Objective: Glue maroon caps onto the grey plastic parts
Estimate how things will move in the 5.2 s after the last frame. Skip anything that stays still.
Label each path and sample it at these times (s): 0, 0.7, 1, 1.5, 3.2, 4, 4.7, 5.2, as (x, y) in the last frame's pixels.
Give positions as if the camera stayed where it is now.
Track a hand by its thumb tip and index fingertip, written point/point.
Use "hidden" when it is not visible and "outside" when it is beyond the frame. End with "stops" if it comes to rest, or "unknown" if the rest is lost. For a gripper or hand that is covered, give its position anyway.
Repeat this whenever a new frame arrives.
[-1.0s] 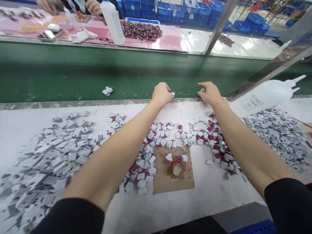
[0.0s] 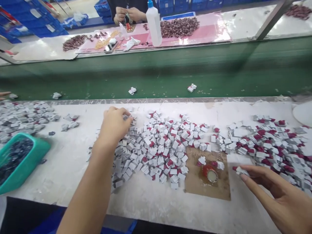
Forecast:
grey part with maroon cap: (240, 171) (228, 178) (227, 179) (243, 174) (205, 89) (195, 93) stops
small grey plastic block: (126, 118) (188, 162) (192, 161) (213, 159) hidden hidden hidden hidden
grey part with maroon cap: hidden hidden (301, 104) (301, 104) (245, 94) (244, 176) (253, 175) (235, 187)
left hand: (138, 114)/(130, 117) (201, 167)/(195, 163) (200, 166)/(198, 162) (220, 164)/(217, 161) (207, 92)/(201, 89) (137, 119)/(133, 124) (139, 122)/(136, 124) (186, 200)/(190, 208)
right hand: (241, 176)/(241, 170) (229, 181)/(223, 173) (226, 182)/(221, 174) (241, 175)/(237, 166) (239, 95)/(239, 95) (241, 178)/(234, 171) (245, 176)/(238, 166) (230, 186)/(221, 178)

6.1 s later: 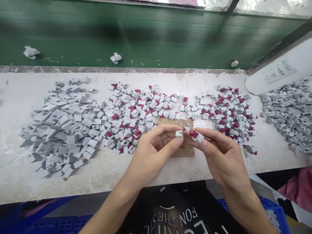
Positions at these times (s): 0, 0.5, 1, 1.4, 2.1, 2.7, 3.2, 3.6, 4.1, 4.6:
grey part with maroon cap: (197, 136) (190, 140) (184, 102) (177, 57) (25, 38) stops
grey part with maroon cap: (234, 64) (234, 64) (234, 64) (212, 60) (205, 68) (192, 147) (185, 147) (184, 142) (184, 141) (189, 141)
small grey plastic block: hidden hidden hidden hidden hidden hidden (91, 150) (130, 149) (163, 162) (160, 167)
left hand: (183, 138)/(185, 132) (191, 141)/(193, 138) (189, 101)/(193, 95) (176, 61)/(174, 56) (203, 93)/(201, 88) (96, 146)/(99, 137) (95, 149)/(95, 150) (128, 145)/(129, 141) (157, 167)/(165, 173) (157, 168)/(166, 163)
right hand: (199, 138)/(196, 130) (192, 142)/(190, 134) (201, 95)/(199, 84) (205, 62)/(209, 57) (194, 94)/(196, 79) (195, 150)/(194, 146) (190, 149)/(188, 145) (189, 144)/(187, 141) (189, 145)/(184, 143) (191, 146)/(187, 142)

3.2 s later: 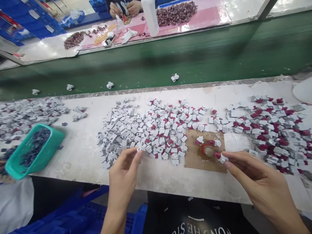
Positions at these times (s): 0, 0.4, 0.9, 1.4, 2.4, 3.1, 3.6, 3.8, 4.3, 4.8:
grey part with maroon cap: (221, 158) (221, 153) (220, 153) (226, 153) (229, 154) (205, 70) (183, 71) stops
small grey plastic block: (139, 150) (168, 153) (194, 169) (191, 175) (212, 153) hidden hidden hidden hidden hidden
grey part with maroon cap: hidden hidden hidden (297, 76) (297, 76) (248, 95) (225, 104) (234, 146) (234, 151) (225, 151)
left hand: (142, 150)/(140, 151) (168, 150)/(167, 146) (189, 174)/(198, 181) (188, 174)/(197, 171) (216, 157)/(219, 153) (198, 79)/(199, 79) (193, 87)/(192, 83) (153, 110)/(157, 107) (138, 108)/(133, 114) (164, 122)/(165, 125)
right hand: (223, 161)/(221, 156) (222, 156)/(220, 152) (222, 157)/(216, 154) (225, 158)/(221, 154) (219, 157)/(218, 152) (250, 66)/(251, 62) (224, 106)/(224, 104) (232, 148)/(228, 143) (238, 154)/(234, 151) (228, 154)/(222, 149)

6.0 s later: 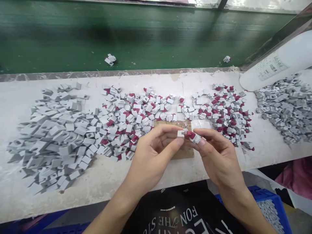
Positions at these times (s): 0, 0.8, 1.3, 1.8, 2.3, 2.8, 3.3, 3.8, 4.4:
grey part with maroon cap: (195, 138) (189, 126) (155, 60) (152, 54) (67, 39) stops
small grey plastic block: (181, 135) (180, 128) hidden hidden hidden hidden hidden hidden hidden
grey part with maroon cap: (227, 59) (227, 59) (205, 58) (178, 59) (184, 67) (173, 157) (190, 147) (184, 146) (183, 146)
left hand: (187, 137)/(187, 134) (185, 129)/(187, 128) (156, 68)/(160, 64) (151, 58)/(149, 55) (178, 82)/(182, 79) (144, 140)/(151, 136) (83, 131)/(90, 130) unknown
right hand: (198, 137)/(195, 132) (188, 129)/(184, 125) (200, 61)/(200, 53) (178, 66)/(183, 63) (187, 83)/(187, 84) (188, 152)/(184, 140) (195, 143)/(194, 135) (190, 145)/(186, 141) (188, 146)/(183, 141)

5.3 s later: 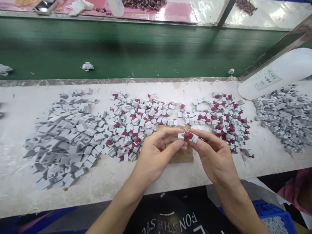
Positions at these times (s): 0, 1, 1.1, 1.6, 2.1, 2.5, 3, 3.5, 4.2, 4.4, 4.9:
grey part with maroon cap: (192, 137) (170, 73) (171, 71) (169, 67) (37, 69) stops
grey part with maroon cap: (231, 72) (231, 72) (216, 55) hidden (178, 144) (188, 149) (182, 149) (181, 149) (195, 146) (202, 145) (202, 145)
small grey plastic block: hidden hidden hidden hidden hidden hidden (97, 138) (127, 142) (175, 148) (182, 139) (187, 144)
left hand: (187, 137)/(188, 133) (169, 74)/(168, 70) (170, 71)/(169, 68) (173, 67)/(175, 65) (182, 145)/(183, 144) (98, 142)/(99, 133) (97, 139)/(101, 136) (161, 174)/(166, 171) (178, 153)/(179, 148) (186, 144)/(190, 138) (192, 147)/(195, 143)
right hand: (195, 137)/(191, 131) (212, 72)/(211, 61) (209, 70)/(208, 64) (199, 72)/(196, 72) (186, 147)/(182, 142) (194, 149)/(189, 145) (187, 150)/(180, 148) (187, 150)/(180, 148) (196, 144)/(193, 141) (201, 142)/(195, 138) (198, 143)/(194, 142)

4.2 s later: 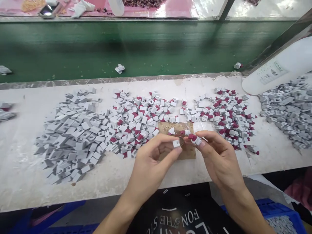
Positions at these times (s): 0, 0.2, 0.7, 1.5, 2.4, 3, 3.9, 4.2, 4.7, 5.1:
grey part with maroon cap: (195, 140) (201, 138) (200, 139) (165, 61) (127, 66) stops
small grey plastic block: (176, 144) (183, 135) (189, 139) hidden hidden hidden hidden hidden hidden hidden
grey part with maroon cap: (238, 66) (238, 66) (238, 66) (213, 65) (199, 144) (201, 143) (185, 144) (183, 145) (195, 140) (188, 141)
small grey plastic block: hidden hidden hidden hidden hidden (90, 125) (156, 152) (162, 152) (182, 140) (183, 141)
left hand: (180, 149)/(180, 144) (188, 139)/(191, 133) (193, 143)/(197, 138) (168, 62)/(163, 61) (83, 128)/(82, 124) (92, 127)/(91, 124) (159, 152)/(158, 149) (167, 151)/(165, 149) (187, 142)/(186, 139) (189, 143)/(190, 141)
right hand: (198, 139)/(194, 137) (202, 137)/(197, 134) (200, 139)/(195, 137) (211, 68)/(209, 60) (201, 149)/(200, 143) (203, 147)/(202, 143) (189, 145)/(185, 140) (189, 146)/(185, 141) (199, 140)/(193, 134) (193, 142)/(189, 137)

